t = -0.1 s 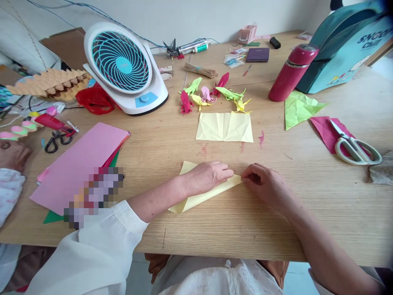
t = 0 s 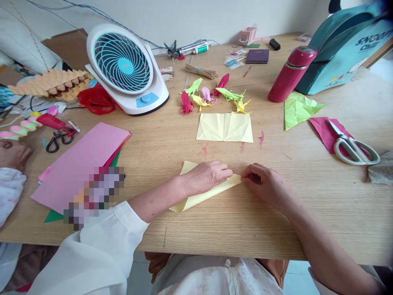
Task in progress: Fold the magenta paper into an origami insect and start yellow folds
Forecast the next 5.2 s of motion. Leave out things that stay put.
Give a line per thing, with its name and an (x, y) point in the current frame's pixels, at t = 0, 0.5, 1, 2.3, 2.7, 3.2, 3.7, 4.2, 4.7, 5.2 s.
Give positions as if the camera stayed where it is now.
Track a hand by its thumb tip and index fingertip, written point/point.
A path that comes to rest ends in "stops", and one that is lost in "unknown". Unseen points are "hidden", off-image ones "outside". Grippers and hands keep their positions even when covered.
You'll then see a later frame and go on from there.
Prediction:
left hand: (225, 178)/(224, 181) (223, 180)/(228, 183) (225, 182)/(227, 185) (220, 179)/(227, 183) (219, 178)/(226, 185) (216, 178)/(225, 186) (221, 178)/(227, 184) (224, 180)/(226, 186) (226, 182)/(223, 186) (221, 178)/(226, 184)
right hand: (247, 178)/(245, 181) (243, 191)/(234, 183) (239, 194)/(228, 176) (235, 224)/(223, 196) (234, 215)/(226, 187) (232, 217)/(220, 193) (226, 246)/(208, 214) (214, 247)/(201, 206) (210, 227)/(203, 193) (190, 282)/(171, 252)

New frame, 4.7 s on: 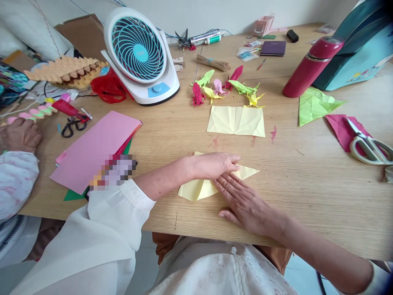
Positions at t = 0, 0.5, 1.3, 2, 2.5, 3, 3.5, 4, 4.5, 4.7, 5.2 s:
yellow paper folded diagonally: (209, 181) (212, 180) (215, 170) (213, 170) (216, 169) (217, 175) (222, 177) (229, 184) (230, 152) (231, 156) (230, 158)
left hand: (237, 173)/(233, 177) (232, 169)/(236, 175) (230, 176)/(238, 172) (236, 205)/(235, 176) (225, 194)/(230, 182) (220, 174)/(209, 154) (227, 178)/(224, 138) (226, 169)/(220, 135) (219, 155)/(214, 161) (221, 159)/(216, 165) (218, 158)/(203, 170)
right hand: (219, 214)/(214, 181) (202, 259)/(183, 233) (237, 198)/(228, 185) (253, 186)/(255, 162) (237, 169)/(235, 163) (227, 169)/(229, 160) (228, 169)/(230, 165) (228, 169)/(240, 173) (243, 147)/(238, 147) (232, 158)/(230, 153) (240, 152)/(237, 154)

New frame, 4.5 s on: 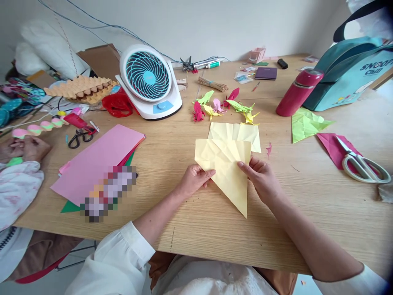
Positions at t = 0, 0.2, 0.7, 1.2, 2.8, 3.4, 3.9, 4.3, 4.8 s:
yellow paper folded diagonally: (227, 168) (228, 171) (227, 173) (228, 172) (230, 167) (222, 159) (225, 160) (220, 166) (230, 160)
left hand: (216, 171)/(213, 176) (219, 174)/(214, 180) (215, 173)/(201, 184) (208, 166)/(197, 185) (217, 169)/(212, 189) (206, 163)/(200, 182) (209, 166)/(206, 186) (223, 173)/(214, 188) (206, 163)/(195, 178)
right hand: (239, 163)/(235, 163) (229, 173)/(227, 168) (236, 168)/(234, 170) (239, 166)/(237, 167) unknown

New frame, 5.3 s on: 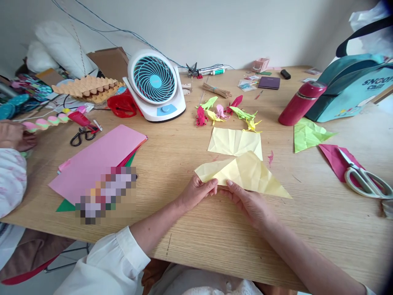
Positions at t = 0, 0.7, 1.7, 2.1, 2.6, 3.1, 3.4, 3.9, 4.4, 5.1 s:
yellow paper folded diagonally: (241, 175) (233, 164) (222, 187) (218, 184) (218, 181) (219, 183) (220, 186) stops
left hand: (219, 179)/(213, 192) (212, 173)/(211, 186) (202, 175)/(194, 183) (207, 184)/(214, 181) (214, 197)/(216, 177) (207, 193)/(211, 174) (207, 192)/(211, 174) (236, 208)/(241, 185) (215, 170)/(213, 152) (201, 160)/(201, 150)
right hand: (228, 181)/(223, 168) (254, 165)/(251, 158) (245, 188)/(239, 186) (223, 204)/(209, 196) (216, 217)/(211, 192) (214, 249)/(212, 212) (221, 281)/(215, 238) (227, 281)/(216, 243) (226, 283)/(215, 244) (245, 189)/(242, 171)

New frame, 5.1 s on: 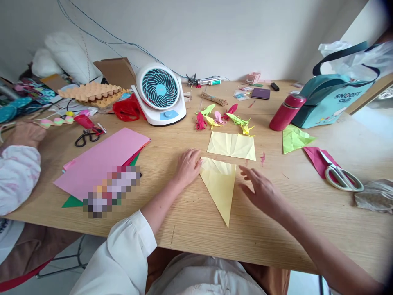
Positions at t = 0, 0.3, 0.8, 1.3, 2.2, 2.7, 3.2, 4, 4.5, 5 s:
yellow paper folded diagonally: (220, 184) (220, 184) (221, 184) (221, 185) (219, 185) (222, 177) (226, 176) (221, 167) (219, 164) (214, 151)
creased yellow rectangular sheet: (232, 145) (231, 144) (260, 146) (274, 154) stops
left hand: (202, 159)/(201, 150) (206, 163)/(206, 155) (204, 164)/(206, 157) (205, 167)/(207, 159) (208, 179)/(208, 154) (210, 164)/(200, 148) (214, 169)/(212, 165) (218, 171)/(213, 169) (214, 165)/(209, 165) (212, 163)/(211, 164)
right hand: (241, 184)/(238, 168) (232, 164)/(231, 154) (251, 161)/(254, 154) (255, 167)/(264, 165) (231, 172)/(231, 162) (235, 164)/(235, 153) (243, 160)/(238, 152) (230, 171)/(227, 162) (228, 177)/(228, 180) (235, 169)/(232, 170)

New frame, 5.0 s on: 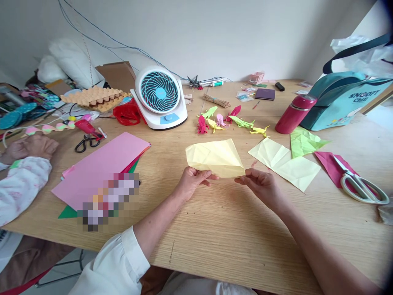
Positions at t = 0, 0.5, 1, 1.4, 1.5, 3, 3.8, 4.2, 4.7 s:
yellow paper folded diagonally: (216, 158) (228, 179) (227, 171) (227, 171) (227, 173) (228, 173) (230, 171) stops
left hand: (215, 172)/(213, 172) (216, 180)/(214, 174) (213, 172)/(212, 170) (214, 175)/(213, 172) (214, 175)/(214, 173) (212, 179)/(213, 170) stops
right hand: (240, 178)/(237, 178) (246, 178)/(237, 172) (246, 177)/(237, 170) (243, 182)/(236, 173) (241, 183)/(235, 174) (241, 178)/(239, 170) (242, 179)/(241, 172) stops

